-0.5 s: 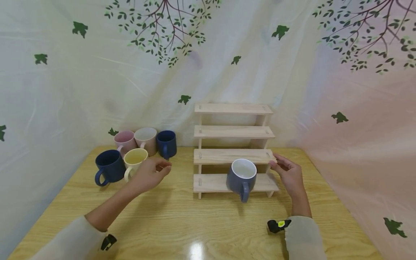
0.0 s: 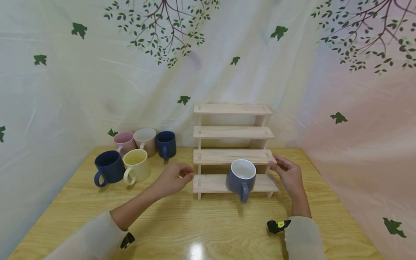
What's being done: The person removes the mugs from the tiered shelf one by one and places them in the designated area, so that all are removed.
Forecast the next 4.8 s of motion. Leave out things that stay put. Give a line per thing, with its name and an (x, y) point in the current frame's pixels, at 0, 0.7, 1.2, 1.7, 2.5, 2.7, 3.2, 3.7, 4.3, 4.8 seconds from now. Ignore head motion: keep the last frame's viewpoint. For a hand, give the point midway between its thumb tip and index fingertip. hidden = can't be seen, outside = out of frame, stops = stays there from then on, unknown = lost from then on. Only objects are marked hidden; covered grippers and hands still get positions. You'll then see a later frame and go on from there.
gray mug with white interior: (242, 177) (242, 177) (242, 177) (242, 177) (242, 176) (241, 176) (240, 175) (234, 174) (220, 169) (205, 166)
left hand: (195, 175) (226, 194) (239, 201) (245, 199) (246, 194) (243, 192) (236, 189) (229, 187) (213, 183) (196, 181)

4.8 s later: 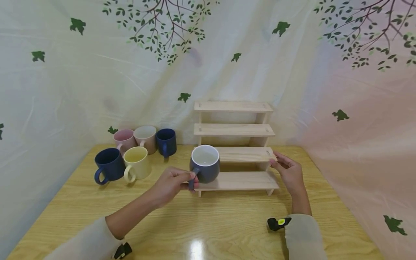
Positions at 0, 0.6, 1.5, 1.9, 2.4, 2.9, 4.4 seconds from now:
gray mug with white interior: (205, 164) (180, 158) (165, 158) (164, 161) (162, 164) stops
left hand: (197, 179) (174, 174) (162, 167) (161, 169) (160, 171) (159, 172) (161, 176)

